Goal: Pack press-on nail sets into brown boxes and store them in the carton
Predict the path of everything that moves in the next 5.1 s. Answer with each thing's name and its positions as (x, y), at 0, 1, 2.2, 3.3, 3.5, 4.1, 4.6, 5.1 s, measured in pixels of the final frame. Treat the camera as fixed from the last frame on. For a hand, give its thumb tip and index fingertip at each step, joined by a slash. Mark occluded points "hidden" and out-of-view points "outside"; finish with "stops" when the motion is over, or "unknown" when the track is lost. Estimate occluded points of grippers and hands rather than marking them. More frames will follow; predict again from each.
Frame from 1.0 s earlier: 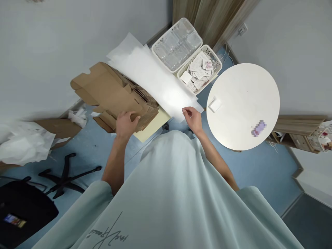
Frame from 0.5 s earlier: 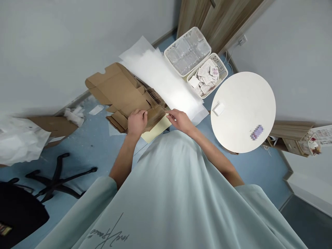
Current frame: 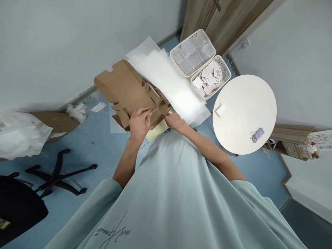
brown cardboard mailer box: (130, 95) (264, 111) (239, 124) (236, 125) stops
left hand: (149, 113)/(153, 110) (230, 123)/(242, 123) (220, 133)/(222, 130) (219, 126)/(221, 115) unknown
right hand: (169, 119)/(163, 115) (264, 126)/(254, 129) (237, 129)/(239, 127) (221, 135)/(236, 126) stops

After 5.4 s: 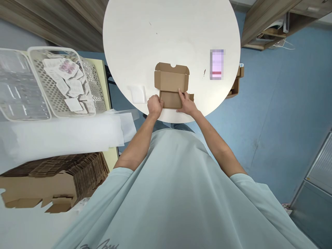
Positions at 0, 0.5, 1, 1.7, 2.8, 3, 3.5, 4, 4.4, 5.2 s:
white foam-wrapped packet: (138, 94) (138, 94) (138, 94) (138, 94) (144, 97) (151, 106) (170, 109) (175, 103) (175, 102) (175, 100)
right hand: (174, 111)/(178, 87) (191, 104)/(192, 105) (186, 104)/(187, 104) (187, 101)/(186, 103) (186, 103)/(185, 104) (173, 107)/(170, 101) (175, 108)/(172, 102) (181, 103)/(180, 98) (181, 100)/(178, 98) (185, 78)/(189, 74)

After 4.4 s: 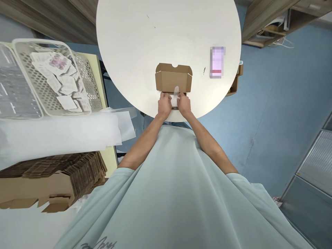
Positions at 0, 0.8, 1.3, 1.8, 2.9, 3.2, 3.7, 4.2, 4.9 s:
brown cardboard mailer box: (174, 88) (174, 90) (174, 91) (175, 100) (174, 101) (175, 100) (177, 103) stops
left hand: (170, 99)/(171, 99) (164, 78)/(154, 68) (166, 83)/(160, 73) (163, 107)/(164, 98) unknown
right hand: (180, 99)/(177, 96) (184, 76)/(188, 72) (185, 84)/(186, 73) (186, 107)/(185, 96) (185, 111)/(183, 110) (185, 110)/(184, 105) (190, 101)/(188, 102) (189, 99)/(187, 95) (188, 100)/(187, 98)

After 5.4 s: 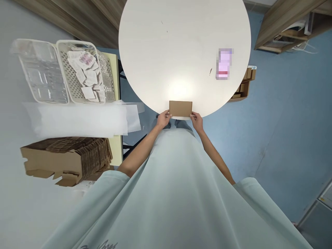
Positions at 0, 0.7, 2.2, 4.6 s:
brown cardboard mailer box: (181, 109) (180, 126) (260, 118) (229, 91)
left hand: (172, 116)/(171, 110) (170, 132)/(169, 125) (250, 118)/(241, 116) (229, 89)/(226, 91)
right hand: (189, 114)/(190, 112) (191, 137)/(195, 131) (275, 129)/(267, 127) (226, 91)/(228, 89)

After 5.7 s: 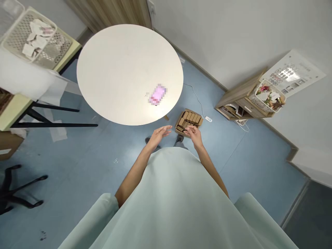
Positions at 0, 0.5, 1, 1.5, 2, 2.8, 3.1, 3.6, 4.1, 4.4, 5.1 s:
card of dark press-on nails: hidden hidden hidden hidden hidden hidden (4, 28) (30, 65) (7, 62) (18, 59) (4, 57)
left hand: (168, 126)/(172, 127) (71, 141)/(90, 134) (2, 135)/(24, 125) outside outside (29, 42)/(38, 45) outside/(4, 30) (13, 58)/(29, 69) outside/(29, 73) (2, 65)/(27, 60) outside/(13, 58)
right hand: (185, 127)/(187, 128) (113, 130)/(123, 127) (35, 121)/(53, 119) outside/(6, 91) outside outside outside/(10, 76) (20, 56)/(47, 71) (3, 54)/(29, 70) outside/(20, 62) (1, 52)/(14, 64)

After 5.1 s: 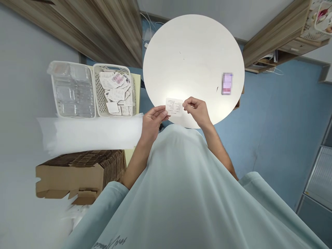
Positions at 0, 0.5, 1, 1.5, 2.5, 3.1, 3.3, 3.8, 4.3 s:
card of dark press-on nails: (174, 107) (174, 111) (173, 110) (175, 114) (178, 114) (179, 115) (178, 112) (176, 112) (169, 111)
left hand: (167, 111)/(166, 106) (173, 117)/(177, 111) (176, 117)/(167, 105) (168, 112)/(168, 115) (176, 115)/(167, 104) (179, 121)/(185, 116) (183, 120)/(180, 110) (171, 114)/(167, 113) (165, 116)/(163, 111)
right hand: (180, 103)/(184, 108) (179, 103)/(182, 109) (176, 107)/(180, 112) (180, 110)/(184, 114) (182, 115)/(184, 113) (181, 114)/(183, 113) (180, 113)/(181, 113) (178, 110)/(181, 114) (169, 108)/(174, 108)

